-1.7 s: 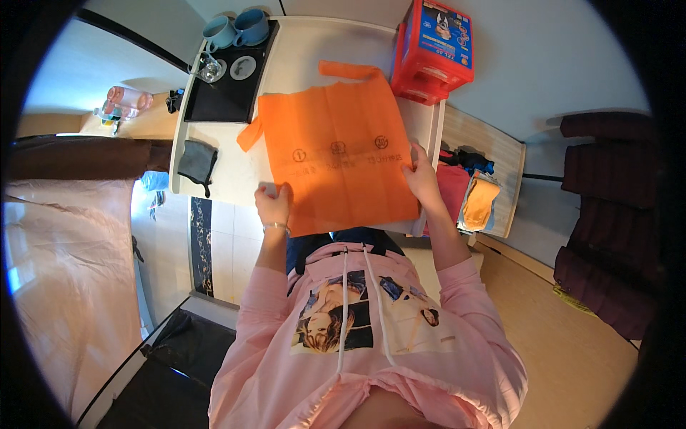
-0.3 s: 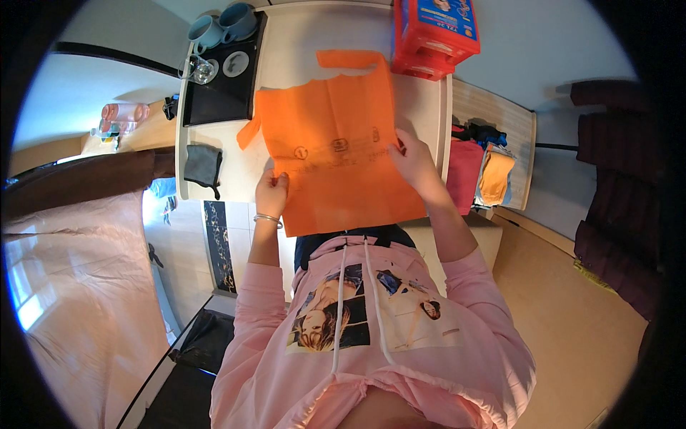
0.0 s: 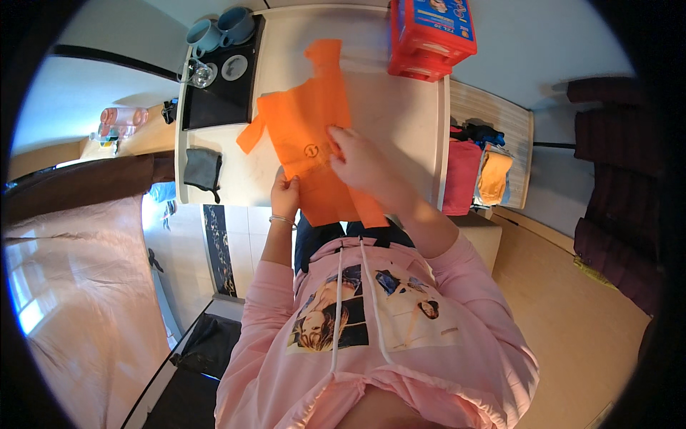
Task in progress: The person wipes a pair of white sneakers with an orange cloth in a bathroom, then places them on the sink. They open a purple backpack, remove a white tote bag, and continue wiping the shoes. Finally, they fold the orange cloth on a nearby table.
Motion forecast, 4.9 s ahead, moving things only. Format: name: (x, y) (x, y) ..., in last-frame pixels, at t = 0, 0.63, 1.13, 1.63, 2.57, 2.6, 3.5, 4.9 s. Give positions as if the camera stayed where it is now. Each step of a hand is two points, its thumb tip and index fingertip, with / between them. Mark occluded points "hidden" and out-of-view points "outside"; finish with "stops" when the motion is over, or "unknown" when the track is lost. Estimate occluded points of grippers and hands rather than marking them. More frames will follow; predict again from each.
orange fabric tote bag: (319, 152) (317, 154) (294, 162) (200, 230) (148, 232) (145, 230) (121, 170) (126, 162)
left hand: (295, 174)/(296, 168) (297, 170)/(295, 169) (266, 174)/(266, 160) (176, 253)/(176, 236) (137, 251)/(148, 223) (132, 250)/(143, 221) (118, 179)/(125, 165) (100, 169)/(103, 155)
right hand: (332, 153)/(331, 130) (340, 147)/(349, 129) (328, 148)/(337, 135) (197, 199)/(194, 198) (152, 245)/(151, 232) (150, 239)/(151, 228) (118, 176)/(117, 164) (163, 154)/(158, 164)

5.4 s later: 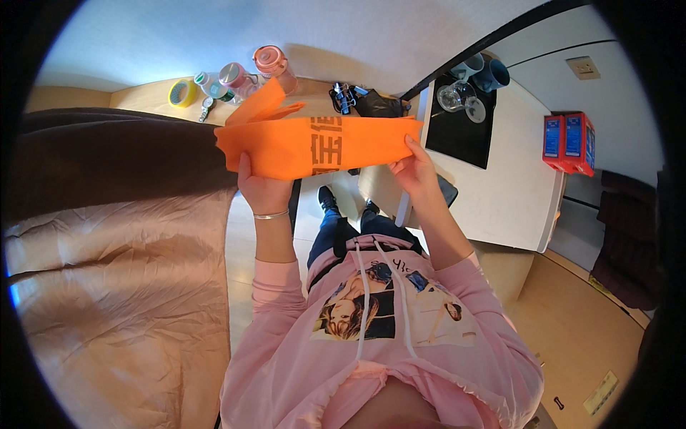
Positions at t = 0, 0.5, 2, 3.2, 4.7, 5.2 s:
orange fabric tote bag: (316, 144) (331, 159) (315, 155) (305, 120) stops
left hand: (244, 153)/(257, 130) (265, 183)/(268, 168) (310, 165)/(291, 150) (274, 116)/(269, 104) (321, 118)/(320, 107) (344, 128)/(355, 128)
right hand: (406, 137)/(401, 129) (402, 145)/(404, 133) (330, 160)/(322, 153) (362, 140)/(361, 140) (324, 113)/(321, 103) (350, 108)/(343, 127)

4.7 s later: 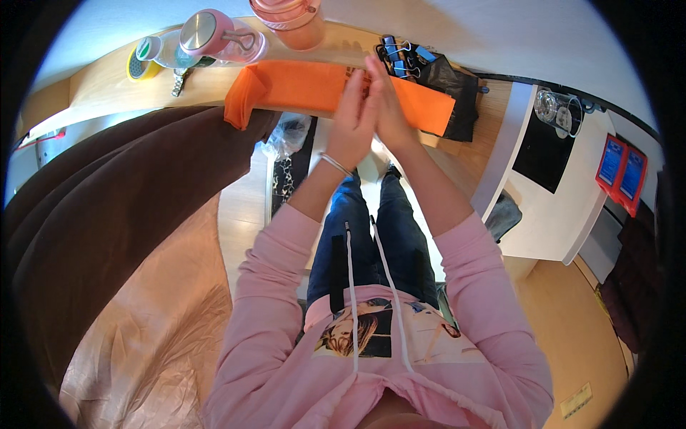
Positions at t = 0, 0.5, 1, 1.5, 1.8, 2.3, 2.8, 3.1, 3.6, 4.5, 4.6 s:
orange fabric tote bag: (332, 89) (341, 90) (343, 90) (338, 95) (334, 97) (341, 104) (358, 106) (376, 108) (381, 112) (399, 180) (408, 185)
left hand: (368, 95)/(364, 74) (406, 120)/(415, 113) (304, 109)/(298, 113) (196, 125)/(210, 113) (261, 104)/(269, 104) (267, 101)/(247, 106) (295, 101)/(293, 93) (302, 115)/(302, 102) (285, 102)/(280, 108) (361, 142)/(386, 142) (369, 153)/(393, 152)
right hand: (370, 84)/(362, 64) (414, 83)/(399, 111) (375, 106)/(377, 93) (364, 125)/(359, 101) (365, 125)/(361, 106) (365, 134)/(365, 114) (364, 134)/(364, 114) (368, 131)/(367, 112) (335, 144)/(344, 107) (405, 202)/(396, 185) (413, 209)/(408, 193)

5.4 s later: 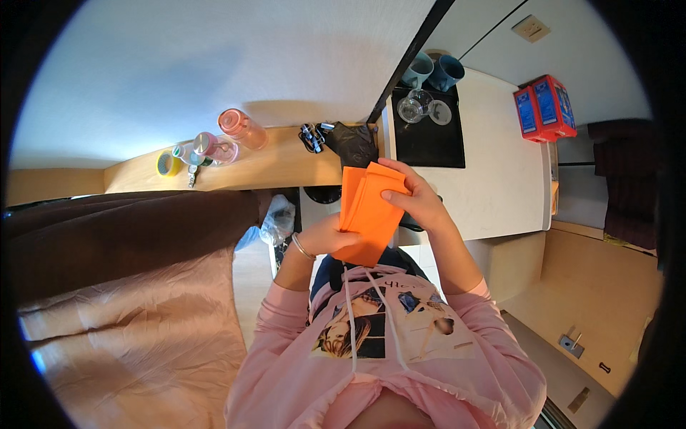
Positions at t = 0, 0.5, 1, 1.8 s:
orange fabric tote bag: (371, 211) (368, 194) (386, 232) (345, 213)
left hand: (361, 236)/(369, 217) (373, 206)/(365, 181) (384, 223)/(381, 198) (305, 208)/(305, 211)
right hand: (384, 193)/(381, 166) (379, 209)/(371, 189) (405, 214)/(399, 200) (464, 155)/(462, 135)

